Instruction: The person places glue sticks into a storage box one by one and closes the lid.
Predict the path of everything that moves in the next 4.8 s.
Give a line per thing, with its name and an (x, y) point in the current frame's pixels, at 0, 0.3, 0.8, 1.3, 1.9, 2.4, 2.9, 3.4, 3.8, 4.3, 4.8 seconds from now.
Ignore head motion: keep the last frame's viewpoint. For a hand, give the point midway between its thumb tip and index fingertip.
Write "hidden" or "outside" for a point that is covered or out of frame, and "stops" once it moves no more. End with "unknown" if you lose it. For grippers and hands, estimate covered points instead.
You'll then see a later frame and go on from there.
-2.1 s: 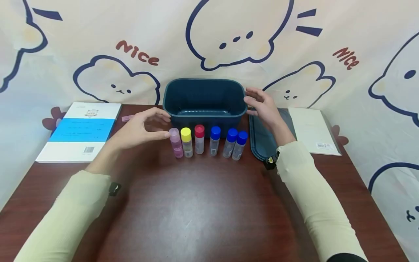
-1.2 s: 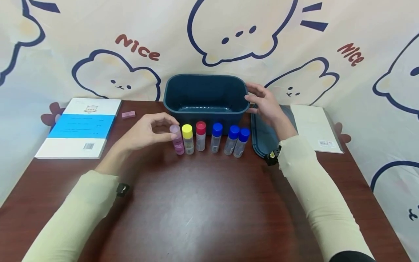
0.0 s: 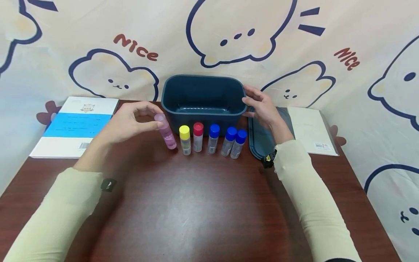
pink glue stick: (166, 132) (163, 124) (159, 114) (163, 107) (171, 96) (178, 94) (188, 95) (196, 94) (200, 94) (209, 94) (217, 97)
left hand: (159, 119) (151, 110) (141, 102) (139, 95) (148, 86) (159, 84) (173, 83) (186, 81) (195, 82) (206, 81) (215, 86)

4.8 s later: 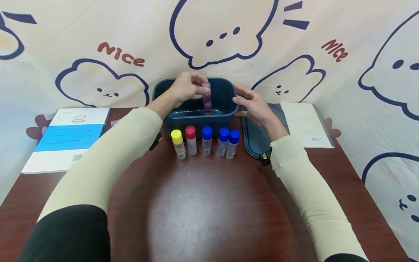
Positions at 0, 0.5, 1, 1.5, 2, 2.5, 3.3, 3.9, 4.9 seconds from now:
left hand: (205, 87) (207, 87) (207, 88) (205, 87) (199, 86) (196, 84) (179, 91) (171, 107) (173, 132)

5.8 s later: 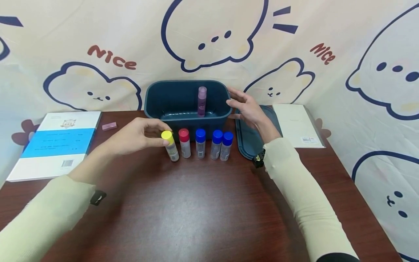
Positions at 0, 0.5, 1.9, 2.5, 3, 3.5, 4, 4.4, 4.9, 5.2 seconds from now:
yellow-capped glue stick: (170, 146) (167, 140) (152, 96) (165, 94) (177, 96) (181, 96) (183, 95) (187, 99) stops
left hand: (166, 138) (161, 129) (131, 82) (149, 80) (165, 83) (171, 84) (176, 84) (181, 88) (183, 89) (183, 91)

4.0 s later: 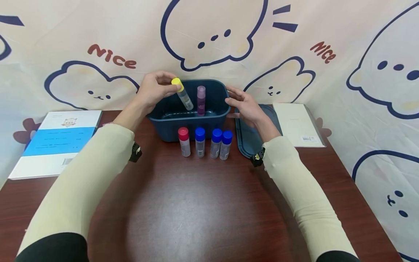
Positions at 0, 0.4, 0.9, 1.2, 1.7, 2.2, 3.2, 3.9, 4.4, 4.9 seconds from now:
left hand: (176, 83) (180, 87) (182, 88) (183, 90) (183, 92) (182, 88) (172, 89) (174, 115) (177, 127) (180, 133)

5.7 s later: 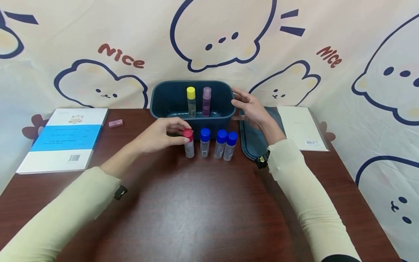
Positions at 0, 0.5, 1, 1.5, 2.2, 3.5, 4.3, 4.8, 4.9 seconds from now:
red-capped glue stick: (189, 143) (186, 141) (182, 132) (178, 120) (173, 105) (175, 95) (180, 98) (182, 102) (182, 102)
left hand: (185, 134) (181, 130) (173, 119) (163, 106) (150, 91) (167, 83) (175, 85) (179, 91) (178, 92)

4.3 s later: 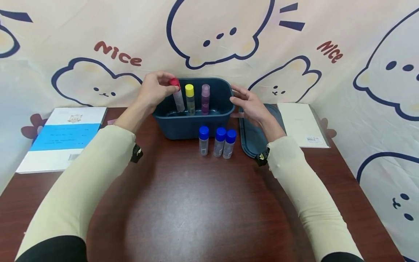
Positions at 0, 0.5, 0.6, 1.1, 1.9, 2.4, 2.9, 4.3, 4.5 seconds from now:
left hand: (173, 83) (177, 89) (177, 90) (175, 89) (173, 86) (177, 91) (187, 105) (202, 133) (202, 134)

